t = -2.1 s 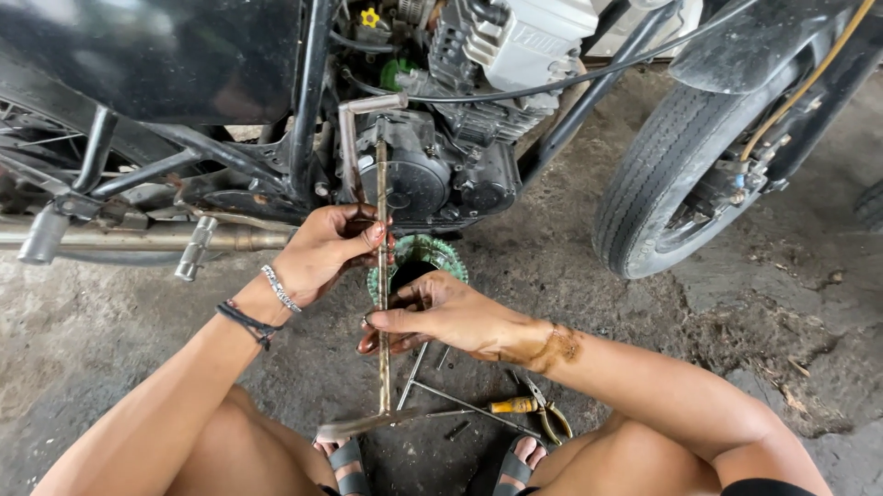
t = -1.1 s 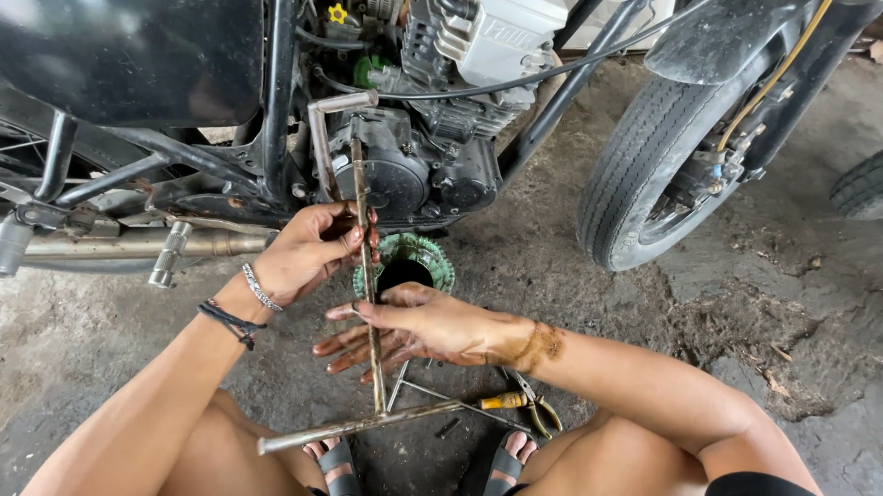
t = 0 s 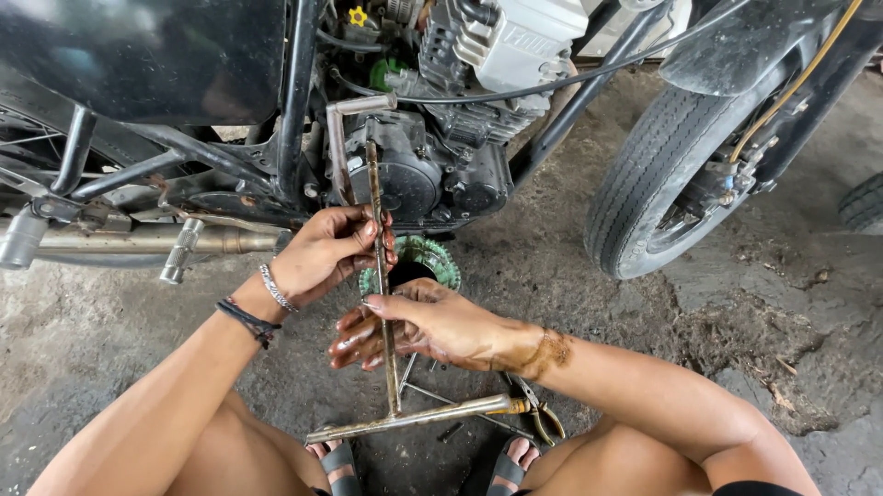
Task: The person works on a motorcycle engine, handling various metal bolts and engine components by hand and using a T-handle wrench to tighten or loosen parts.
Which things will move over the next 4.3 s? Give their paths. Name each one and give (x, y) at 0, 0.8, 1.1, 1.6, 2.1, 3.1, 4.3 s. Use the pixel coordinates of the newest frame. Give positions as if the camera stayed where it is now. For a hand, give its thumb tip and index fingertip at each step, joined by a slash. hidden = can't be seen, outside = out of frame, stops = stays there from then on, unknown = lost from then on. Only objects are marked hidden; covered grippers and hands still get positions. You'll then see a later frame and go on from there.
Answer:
large T-handle socket wrench: (384, 296) (378, 298) (374, 301) (378, 296) (377, 313) (328, 285) (476, 305)
left hand: (380, 222)/(391, 232) (383, 224)/(382, 242) (380, 225)/(383, 241) (346, 243)/(356, 228) (347, 422)/(362, 414) (308, 422)/(323, 429) (391, 328)/(394, 279)
right hand: (354, 302)/(339, 325) (359, 306)/(343, 347) (354, 326)/(340, 347) (366, 323)/(355, 373) (370, 325)/(383, 320) (412, 491)/(342, 393) (460, 393)/(490, 384)

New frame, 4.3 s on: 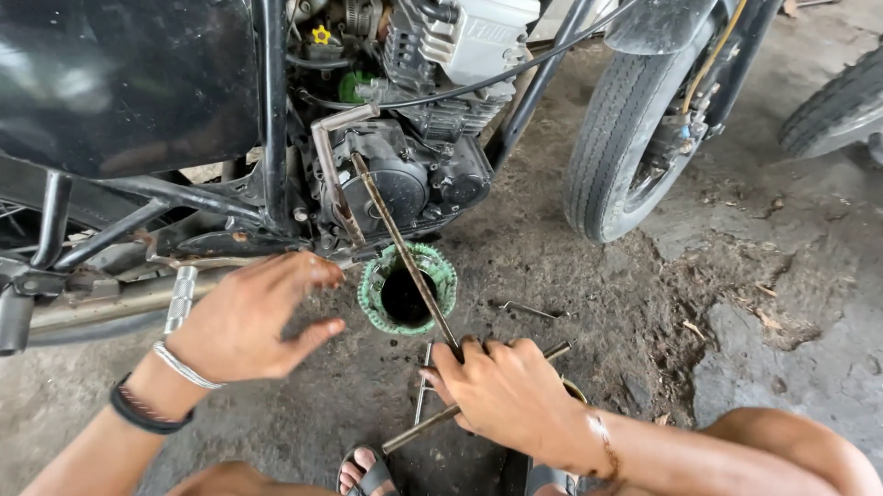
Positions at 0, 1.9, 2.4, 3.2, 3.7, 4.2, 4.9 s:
large T-handle socket wrench: (428, 296) (348, 274) (329, 274) (311, 316) (314, 324) (328, 339) (267, 362)
left hand: (346, 334)/(342, 288) (489, 378)/(400, 389) (430, 353)/(355, 417) (238, 389)/(258, 371) (156, 489)/(219, 480) (217, 478)/outside outside

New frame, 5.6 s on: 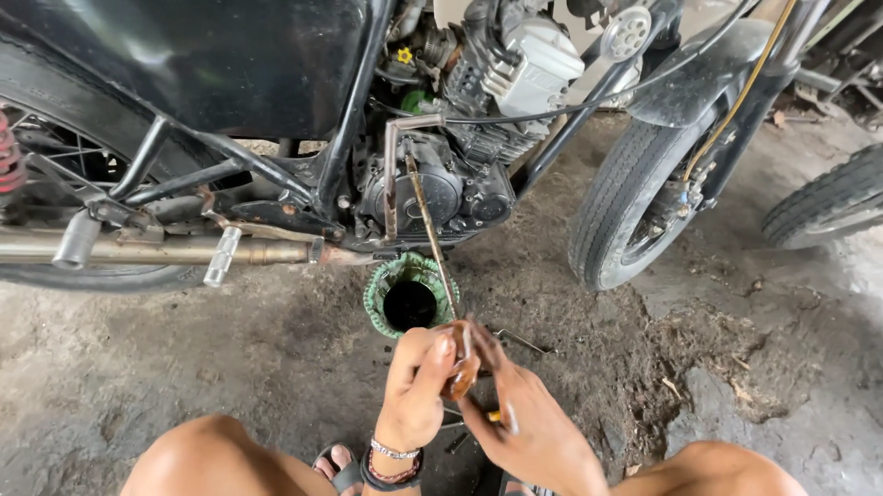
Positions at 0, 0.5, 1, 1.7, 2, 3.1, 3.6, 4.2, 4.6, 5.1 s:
large T-handle socket wrench: (443, 276) (426, 285) (438, 289) (446, 287) (448, 350) (532, 294) (532, 280) (533, 283) (531, 306) (532, 306)
oily metal engine bolt: hidden hidden hidden hidden hidden hidden hidden (402, 287) (399, 273) (391, 273)
left hand: (450, 336)/(454, 389) (395, 253)/(430, 251) (383, 382)/(414, 347) (421, 334)/(422, 332) (398, 263)/(434, 267) (399, 295)/(402, 288) (394, 307)/(396, 298) (400, 287)/(408, 282) (405, 281)/(402, 279) (384, 308)/(384, 300)
right hand: (464, 406)/(466, 344) (413, 335)/(419, 305) (431, 357)/(431, 308) (442, 357)/(435, 333) (464, 414)/(470, 369) (545, 300)/(556, 309) (538, 283)/(544, 290) (536, 292)/(544, 296) (538, 310)/(545, 309) (534, 315)/(543, 306)

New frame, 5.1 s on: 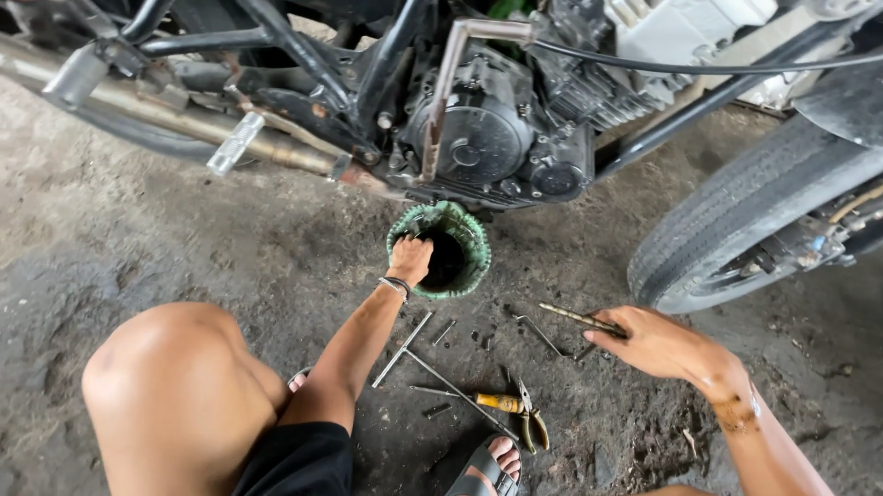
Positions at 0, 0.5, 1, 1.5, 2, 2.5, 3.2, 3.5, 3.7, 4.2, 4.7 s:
oily metal engine bolt: (442, 228) (433, 226) (430, 241) (457, 225) (469, 241) (382, 134) (395, 152) (400, 150) (403, 147) (405, 151) hidden
left hand: (424, 260)/(427, 251) (440, 231)/(436, 229) (441, 252)/(433, 246) (462, 237)/(450, 235) (478, 265)/(473, 256) (397, 140)/(387, 136) (407, 161)/(395, 157) (409, 157)/(398, 153) (410, 153)/(399, 152) (410, 156)/(404, 154) (409, 151)/(409, 151)
right hand: (590, 334)/(601, 324) (581, 343)/(590, 332) (593, 347)/(616, 361) (595, 345)/(609, 325) (588, 351)/(603, 324) (586, 346)/(602, 322) (587, 344)/(600, 321) (587, 345)/(603, 320) (587, 344)/(601, 320) (588, 343)/(610, 326) (591, 347)/(613, 331)

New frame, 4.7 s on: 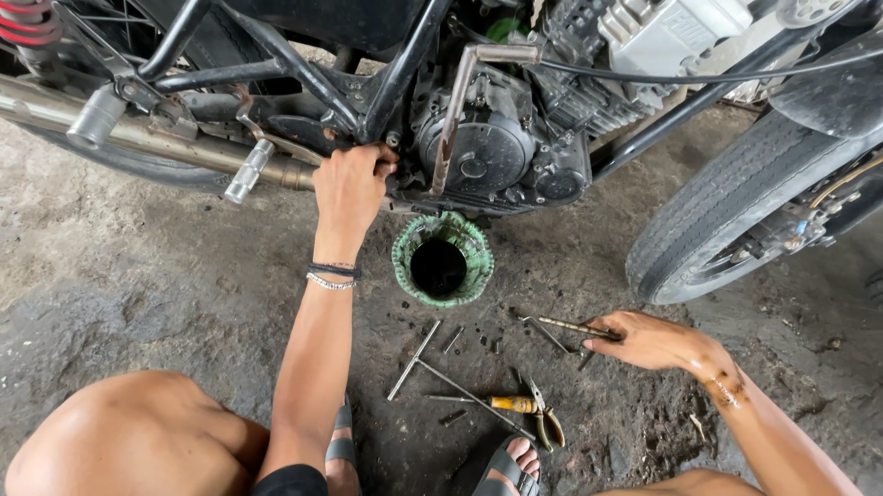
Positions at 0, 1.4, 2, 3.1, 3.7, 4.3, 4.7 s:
left hand: (392, 169)/(392, 169) (392, 158)/(381, 165) (398, 157)/(384, 155) (395, 148)/(384, 148) (392, 146)/(387, 145) (391, 148)/(390, 143) (398, 151)/(395, 146)
right hand: (584, 345)/(603, 327) (581, 341)/(596, 323) (574, 345)/(591, 324) stops

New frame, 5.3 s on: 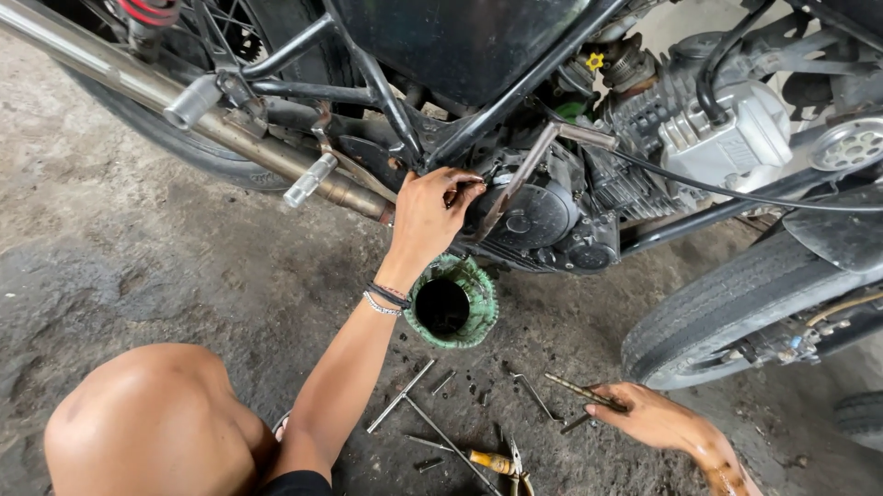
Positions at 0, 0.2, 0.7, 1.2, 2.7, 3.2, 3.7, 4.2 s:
large T-handle socket wrench: (589, 394) (590, 396) (583, 399) (577, 404) (620, 398) stops
oily metal engine bolt: (476, 185) (477, 183) (486, 180) (483, 177) (596, 248) (602, 226) (609, 235) (620, 236)
left hand: (481, 188)/(480, 182) (482, 186)/(484, 181) (489, 183)/(488, 180) (485, 179)/(480, 180) (601, 251)/(587, 254) (605, 232)/(596, 241) (606, 239)/(595, 248) (620, 242)/(606, 236)
right hand: (589, 408)/(601, 389) (591, 408)/(600, 388) (584, 412)/(591, 393) (577, 415)/(592, 396) (627, 412)/(638, 427) (622, 413)/(629, 428) (628, 419)/(641, 435) (624, 417)/(630, 422)

